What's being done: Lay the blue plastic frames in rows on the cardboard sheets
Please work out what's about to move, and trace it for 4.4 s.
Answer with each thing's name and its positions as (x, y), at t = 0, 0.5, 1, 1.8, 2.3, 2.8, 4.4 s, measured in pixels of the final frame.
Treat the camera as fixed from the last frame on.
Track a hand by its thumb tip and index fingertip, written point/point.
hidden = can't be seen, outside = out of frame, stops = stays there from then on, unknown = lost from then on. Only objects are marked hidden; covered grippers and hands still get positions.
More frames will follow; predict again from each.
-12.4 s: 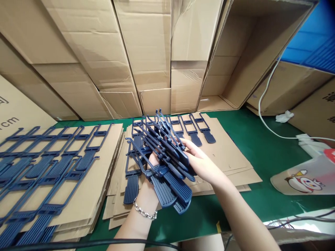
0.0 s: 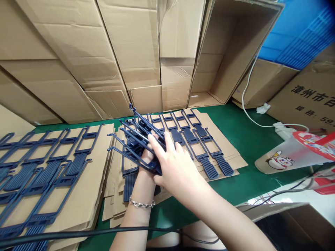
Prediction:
bunch of blue plastic frames: (142, 143) (160, 138) (180, 137) (217, 129) (229, 126) stops
blue plastic frame: (216, 153) (216, 153) (216, 153) (216, 153) (216, 153) (216, 153) (227, 165)
cardboard sheet with rows of blue frames: (183, 148) (183, 148) (183, 148) (183, 148) (183, 148) (183, 148) (177, 155)
right hand: (157, 178)/(149, 137) (161, 150)/(165, 138) (177, 139)/(174, 135) unknown

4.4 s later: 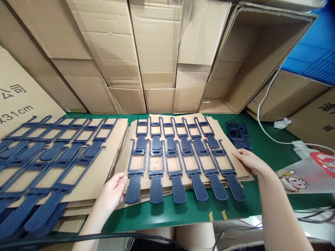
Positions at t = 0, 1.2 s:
blue plastic frame: (228, 172) (236, 188)
cardboard sheet with rows of blue frames: (181, 153) (183, 162)
right hand: (231, 153)/(232, 155) (237, 163)/(236, 163)

